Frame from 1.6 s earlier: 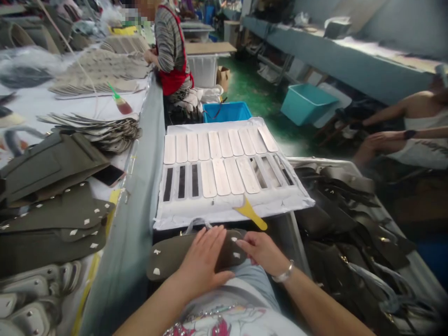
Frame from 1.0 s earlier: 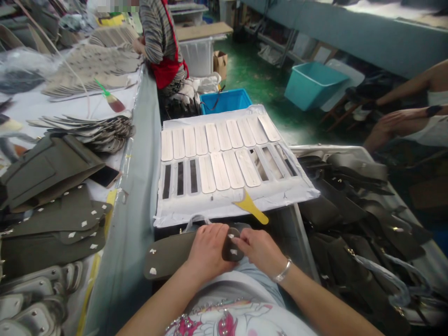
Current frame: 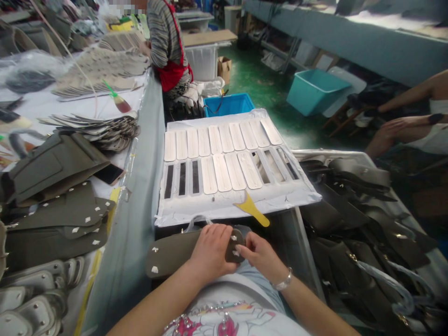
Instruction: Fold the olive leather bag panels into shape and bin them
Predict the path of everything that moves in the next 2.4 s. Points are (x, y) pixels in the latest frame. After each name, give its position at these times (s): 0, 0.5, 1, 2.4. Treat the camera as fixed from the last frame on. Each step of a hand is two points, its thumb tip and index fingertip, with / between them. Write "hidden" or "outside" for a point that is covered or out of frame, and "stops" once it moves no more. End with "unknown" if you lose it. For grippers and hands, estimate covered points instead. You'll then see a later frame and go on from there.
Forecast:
olive leather bag with studded base: (196, 252) (194, 250) (196, 248) (180, 251)
left hand: (234, 260)/(234, 230) (235, 263)/(236, 237) (205, 273)/(207, 258) (138, 256)/(142, 244)
right hand: (238, 243)/(250, 247) (237, 242)/(249, 248) (223, 242)/(227, 227) (155, 247)/(158, 237)

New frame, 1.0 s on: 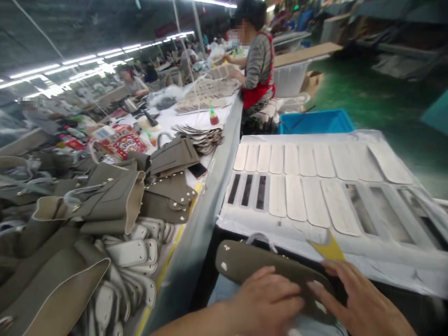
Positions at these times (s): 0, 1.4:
olive leather bag with studded base: (273, 275) (254, 269)
left hand: (289, 312)/(294, 296) (215, 251)/(217, 241)
right hand: (310, 288)/(315, 271) (228, 250)/(229, 241)

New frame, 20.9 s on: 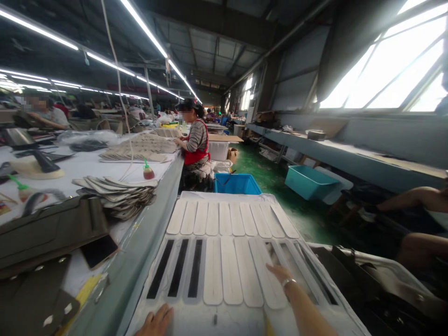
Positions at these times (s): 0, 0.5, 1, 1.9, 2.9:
white-backed oblong base panel: (267, 273) (279, 269) (295, 246) outside outside
right hand: (266, 257)/(267, 260) (284, 261)/(280, 269) (300, 240)/(295, 247) outside outside

